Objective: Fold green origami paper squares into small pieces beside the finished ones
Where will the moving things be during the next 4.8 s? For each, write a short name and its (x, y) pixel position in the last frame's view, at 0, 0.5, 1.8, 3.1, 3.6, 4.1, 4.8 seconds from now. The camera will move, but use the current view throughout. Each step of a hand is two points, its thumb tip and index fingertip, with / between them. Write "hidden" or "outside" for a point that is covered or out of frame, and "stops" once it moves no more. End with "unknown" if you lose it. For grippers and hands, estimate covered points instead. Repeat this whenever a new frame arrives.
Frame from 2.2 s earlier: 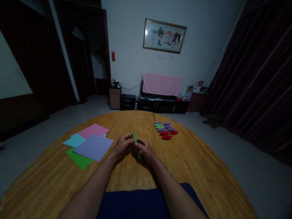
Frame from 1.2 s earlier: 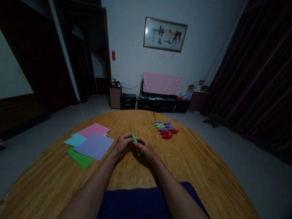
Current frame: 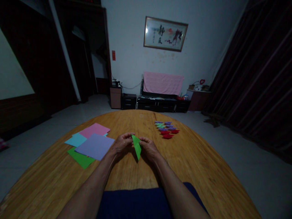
folded green origami paper: (137, 146) (136, 145) (136, 140) (137, 142) (137, 144) (138, 144) (140, 144)
left hand: (136, 141)/(135, 134) (137, 142)/(138, 136) (135, 141)/(136, 133) (134, 144)/(136, 139) (130, 142)/(135, 140) (136, 142)/(139, 140) (135, 147)/(140, 139)

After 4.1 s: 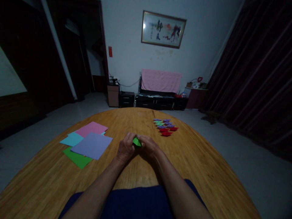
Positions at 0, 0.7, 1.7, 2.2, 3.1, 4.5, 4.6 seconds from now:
right hand: (137, 137)/(137, 141) (139, 139)/(139, 134) stops

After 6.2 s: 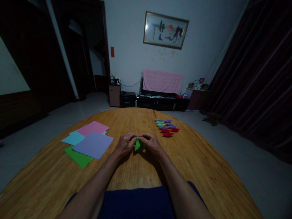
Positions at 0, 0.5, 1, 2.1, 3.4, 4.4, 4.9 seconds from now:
folded green origami paper: (138, 144) (138, 145) (139, 147) (137, 144) (137, 142) (136, 144) (135, 139)
left hand: (136, 138)/(139, 140) (136, 139)/(137, 141) (136, 140)/(137, 144) (136, 140)/(137, 142) (136, 138)/(136, 138) (138, 138)/(136, 139) (133, 133)/(131, 134)

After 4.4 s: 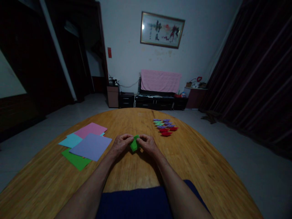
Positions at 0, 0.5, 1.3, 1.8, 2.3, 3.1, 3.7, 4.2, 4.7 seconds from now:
left hand: (135, 138)/(134, 139) (131, 134)/(129, 134) (133, 136)/(133, 135) (136, 141)/(137, 139) (133, 143)/(137, 138) (130, 145)/(135, 145) (130, 148)/(133, 149) (128, 144)/(131, 144) (132, 139)/(131, 135)
right hand: (137, 139)/(136, 140) (136, 141)/(135, 138) (137, 140)/(136, 139) (137, 138)/(138, 140) (139, 139)/(138, 142) (136, 147)/(135, 147) (143, 151)/(137, 147) (142, 147)/(138, 146) (137, 144)/(139, 136)

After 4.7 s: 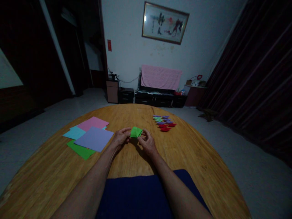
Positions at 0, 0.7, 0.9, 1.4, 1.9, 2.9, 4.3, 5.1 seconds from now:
folded green origami paper: (136, 133) (137, 136) (136, 136) (138, 136) (137, 139) (136, 138) (136, 143) (139, 135)
left hand: (134, 133)/(132, 129) (134, 132)/(135, 132) (134, 132)/(135, 131) (137, 137)/(139, 134) (136, 135)/(136, 135) (136, 134)/(134, 134) (138, 139)/(136, 139) (135, 132)/(133, 135)
right hand: (138, 137)/(139, 130) (140, 137)/(137, 135) (138, 137)/(136, 134) (142, 137)/(136, 134) (141, 137)/(135, 135) (141, 134)/(139, 136) (137, 136)/(136, 137) (144, 130)/(143, 131)

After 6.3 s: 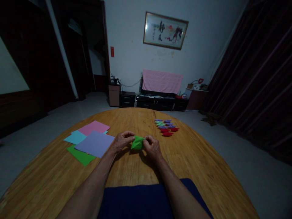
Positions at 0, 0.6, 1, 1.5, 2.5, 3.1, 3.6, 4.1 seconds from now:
folded green origami paper: (138, 144) (137, 145) (137, 145) (138, 145) (139, 149) stops
left hand: (135, 138)/(134, 136) (135, 139)/(134, 139) (135, 138)/(134, 140) (137, 139)/(136, 138) (135, 147)/(138, 147) (139, 148)/(140, 151) (135, 148)/(138, 149) (134, 149)/(136, 149)
right hand: (145, 141)/(144, 143) (144, 141)/(144, 144) (144, 142)/(143, 144) (145, 141)/(145, 144) (142, 143)/(141, 144) (141, 146)/(140, 145) (140, 148)/(139, 146) (139, 149)/(138, 145)

